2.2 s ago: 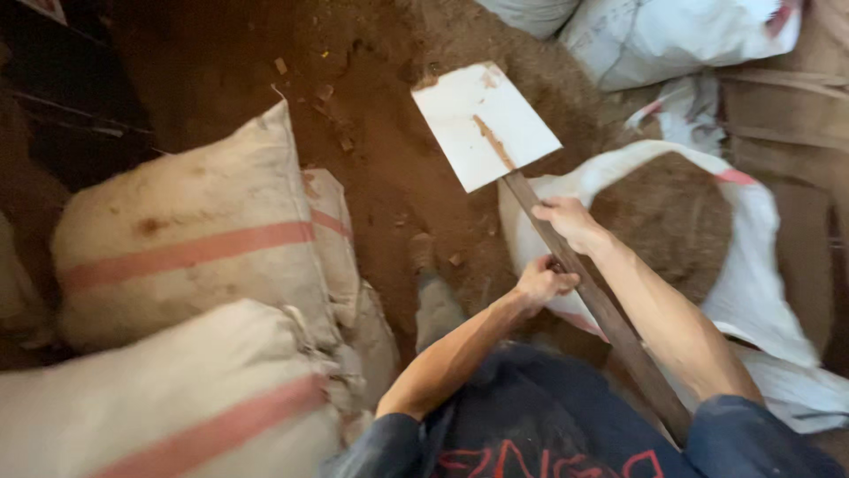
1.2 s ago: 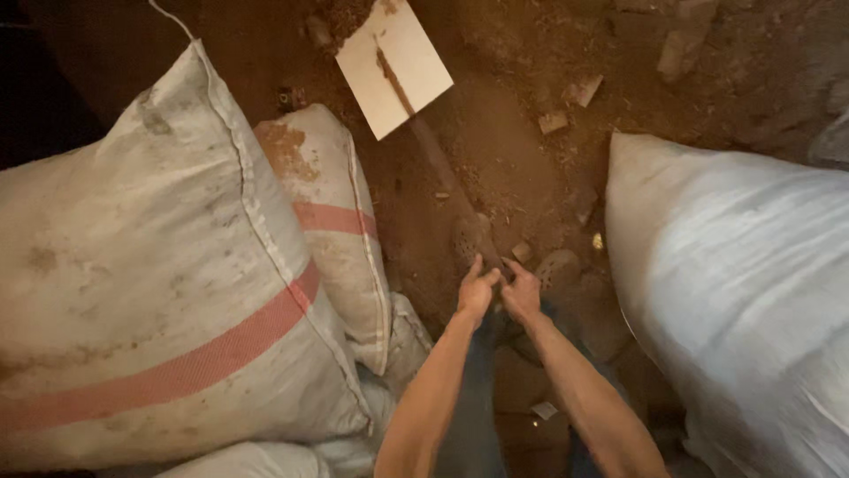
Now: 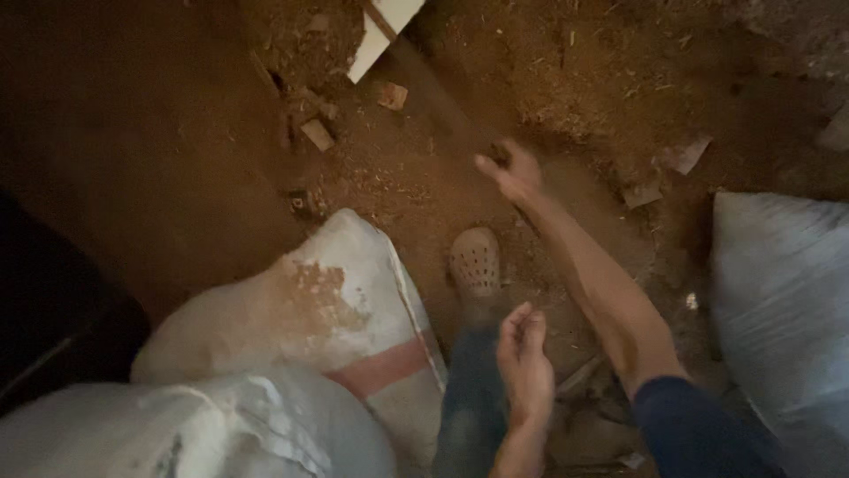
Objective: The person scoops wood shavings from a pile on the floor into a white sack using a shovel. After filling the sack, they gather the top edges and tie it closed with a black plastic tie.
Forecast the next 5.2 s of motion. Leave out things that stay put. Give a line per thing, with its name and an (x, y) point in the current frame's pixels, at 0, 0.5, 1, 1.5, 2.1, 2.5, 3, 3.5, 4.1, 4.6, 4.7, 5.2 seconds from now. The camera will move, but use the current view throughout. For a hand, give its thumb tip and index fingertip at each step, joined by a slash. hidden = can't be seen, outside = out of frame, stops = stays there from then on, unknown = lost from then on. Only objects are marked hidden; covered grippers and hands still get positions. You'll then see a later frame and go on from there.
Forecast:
shovel with white blade and wooden handle: (402, 50) (415, 39) (422, 76) (482, 197) outside outside outside outside hidden hidden hidden hidden
open white sack with red stripe: (785, 325) (785, 325) (785, 325) (785, 325) (785, 325) (785, 325) outside outside outside stops
heap of wood shavings: (325, 33) (357, 28) (364, 16) (307, 101) hidden hidden hidden outside hidden hidden hidden hidden
flat scrap of wood: hidden hidden outside (223, 185) hidden hidden outside hidden hidden hidden hidden hidden
left hand: (534, 315)/(533, 307) (506, 317)/(505, 306) (510, 298)/(508, 291) (517, 446)/(504, 423) unknown
right hand: (479, 162)/(500, 141) (446, 95)/(465, 105) (454, 114)/(477, 110) (541, 297)/(569, 288) unknown

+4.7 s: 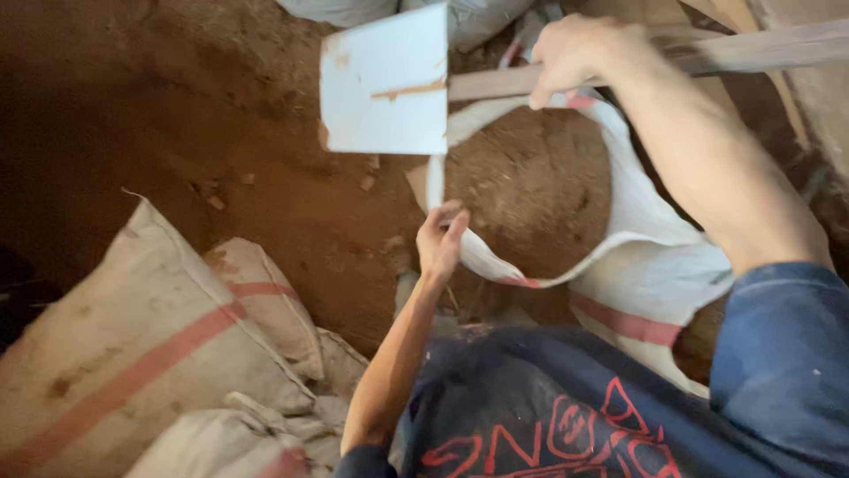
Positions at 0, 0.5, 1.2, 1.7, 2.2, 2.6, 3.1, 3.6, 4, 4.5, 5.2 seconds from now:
shovel with white blade and wooden handle: (454, 86) (411, 96) (373, 81) stops
open white sack with red stripe: (531, 186) (531, 186) (490, 174) (484, 170) (492, 166) (475, 158) stops
black plastic tie: (754, 344) (754, 344) (754, 344) (754, 344) (754, 344) (754, 344) (754, 344) (754, 344) (754, 344) (754, 344) (658, 198)
small pale scrap of debris: hidden hidden (494, 157) (546, 166) hidden hidden hidden hidden hidden hidden hidden
left hand: (463, 216)/(457, 207) (314, 279)/(310, 277) (423, 187)/(403, 177) (426, 203)/(416, 188) (435, 213)/(429, 201) (437, 198)/(438, 188) (430, 179)/(428, 172) (493, 189)/(482, 200) (446, 171)/(439, 179) (457, 190)/(447, 192) (563, 186)/(550, 190)
right hand: (534, 103)/(555, 85) (376, 15)/outside (495, 167)/(502, 155) (552, 169)/(560, 156) unknown

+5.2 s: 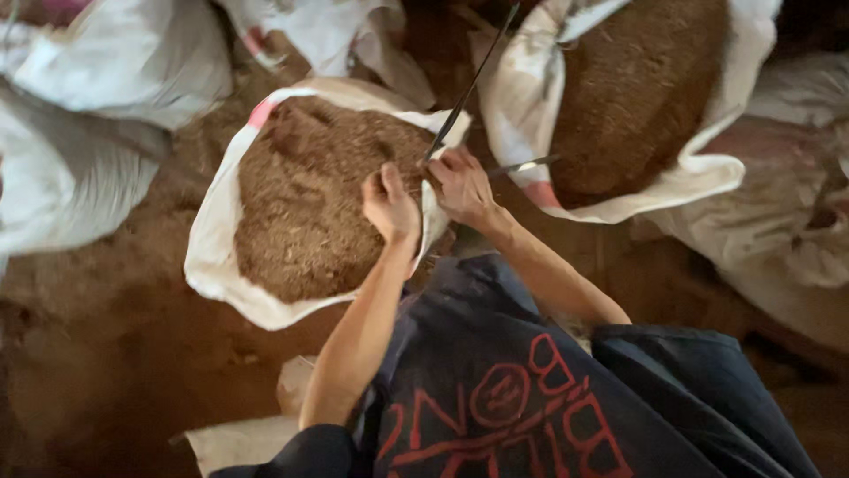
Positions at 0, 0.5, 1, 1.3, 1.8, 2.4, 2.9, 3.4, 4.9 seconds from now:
open white sack with red stripe: (325, 199) (343, 208) (353, 215) (362, 220) (343, 216) (306, 241) (301, 241) (348, 186) (374, 194)
black plastic tie: (454, 119) (477, 151) (474, 192) (485, 160) (387, 251) (234, 394) (208, 390) (269, 373) (313, 325)
left hand: (389, 167)/(388, 174) (241, 265)/(208, 274) (248, 274)/(276, 270) (261, 315)/(296, 309) (281, 332)/(300, 313) (270, 322)/(280, 316) (291, 312)/(331, 312) (318, 269)/(338, 273) (318, 268)/(342, 276)
right hand: (433, 174)/(435, 166) (448, 118)/(485, 126) (466, 159)/(457, 162) (497, 138)/(480, 143) (406, 97)/(403, 104) (305, 309)/(278, 270) (300, 310)/(311, 300) (316, 312)/(320, 301) (324, 272)/(308, 255)

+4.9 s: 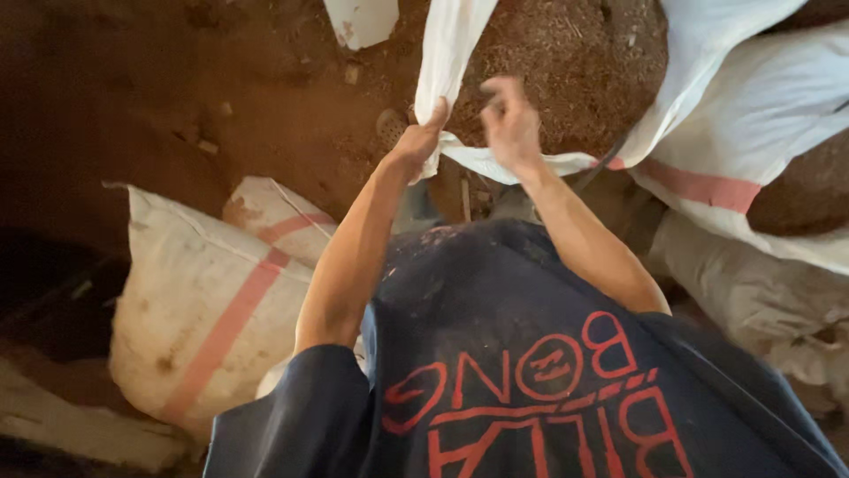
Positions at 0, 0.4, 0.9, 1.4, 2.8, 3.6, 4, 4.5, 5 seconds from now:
open white sack with red stripe: (564, 73) (571, 65) (548, 45) (567, 60) (523, 58) (517, 54) (517, 57) (510, 55) (513, 47)
black plastic tie: (594, 170) (442, 105) (427, 103) (463, 108) (445, 122) (431, 132) (444, 140) (426, 128) (432, 132)
left hand: (441, 109)/(443, 135) (446, 150)/(445, 148) (444, 103)/(479, 114) (474, 147)/(455, 162) (437, 130)/(438, 138) (428, 137)/(425, 132) (423, 151)/(410, 129) (403, 116)/(403, 120) (335, 125)/(333, 140)
right hand: (480, 118)/(477, 88) (455, 146)/(447, 125) (456, 147)/(451, 140) (496, 123)/(485, 103) (444, 117)/(451, 115) (436, 131)/(443, 126) (448, 127)/(444, 137) (442, 133)/(464, 141) (481, 136)/(503, 140)

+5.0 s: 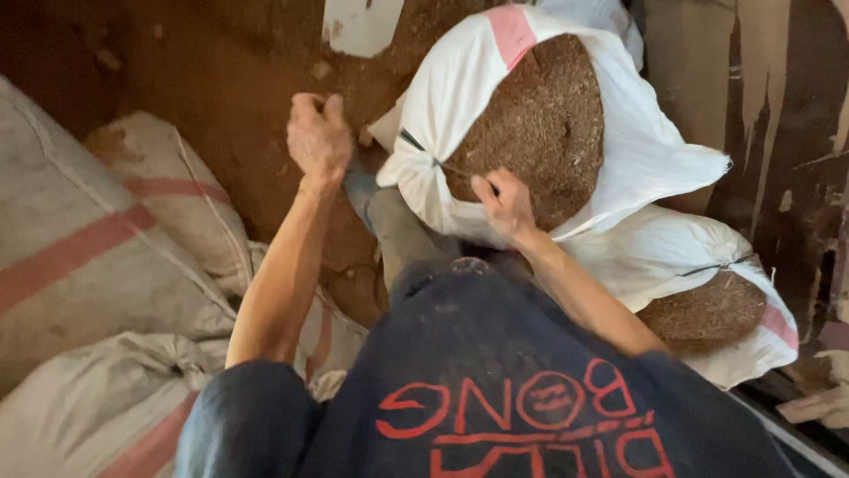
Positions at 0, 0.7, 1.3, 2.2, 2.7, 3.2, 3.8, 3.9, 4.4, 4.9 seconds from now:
open white sack with red stripe: (531, 130) (537, 143) (532, 141) (523, 157) (555, 211) (550, 185) (531, 173) (533, 170) (540, 161) (557, 170)
black plastic tie: (434, 161) (434, 155) (431, 164) (470, 182) (498, 258) (523, 299) (523, 272) (515, 264) (511, 265) (506, 250)
left hand: (346, 110)/(334, 122) (447, 156)/(446, 156) (436, 166)/(441, 169) (441, 180)/(447, 184) (492, 226)/(475, 226) (491, 259)/(484, 240) (487, 249)/(475, 254) (488, 243)/(469, 250) (486, 255)/(456, 254) (501, 246)/(482, 249)
right hand: (474, 184)/(487, 198) (455, 163)/(458, 187) (457, 167)/(465, 187) (525, 179)/(536, 185) (558, 264)/(542, 261) (572, 316)/(559, 299) (518, 274)/(506, 266) (507, 270)/(496, 264) (501, 276)/(496, 276) (494, 262)/(487, 262)

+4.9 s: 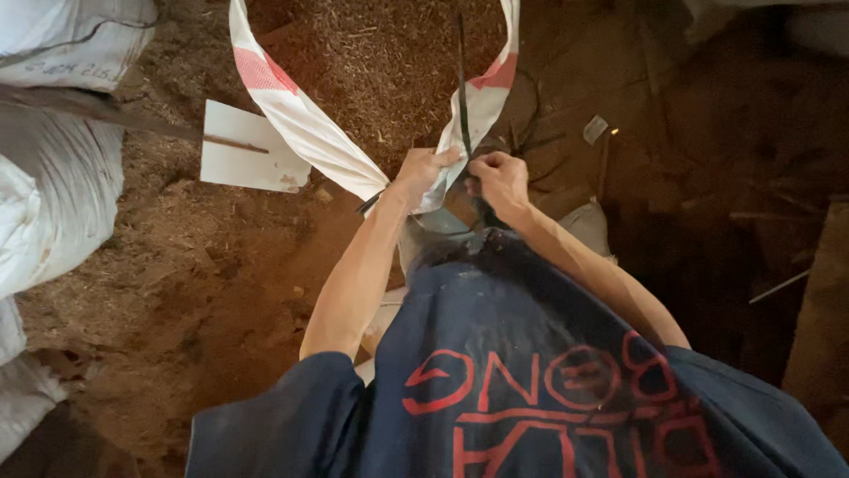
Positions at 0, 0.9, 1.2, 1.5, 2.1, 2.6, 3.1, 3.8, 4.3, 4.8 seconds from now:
open white sack with red stripe: (374, 80) (400, 101) (394, 105) (397, 104) (392, 103) (395, 108) (385, 98) (401, 67) (412, 54) (403, 46)
black plastic tie: (467, 143) (400, 190) (397, 199) (401, 201) (431, 183) (432, 183) (393, 135) (446, 156) (414, 155) (422, 157)
left hand: (457, 154)/(458, 169) (454, 177)/(457, 168) (453, 175)/(452, 170) (454, 178)/(453, 172) (457, 176)/(455, 170) (440, 146)/(433, 155) (358, 123)/(363, 125) (381, 151)/(372, 151) (391, 161)/(391, 148) (393, 170)/(394, 155)
right hand: (473, 166)/(473, 169) (472, 156)/(464, 159) (470, 167)/(461, 162) (466, 168)/(459, 160) (471, 163)/(458, 168) (471, 165)/(466, 165) (407, 147)/(413, 138) (395, 96)/(408, 98) (399, 139)/(406, 141) (400, 135)/(404, 139)

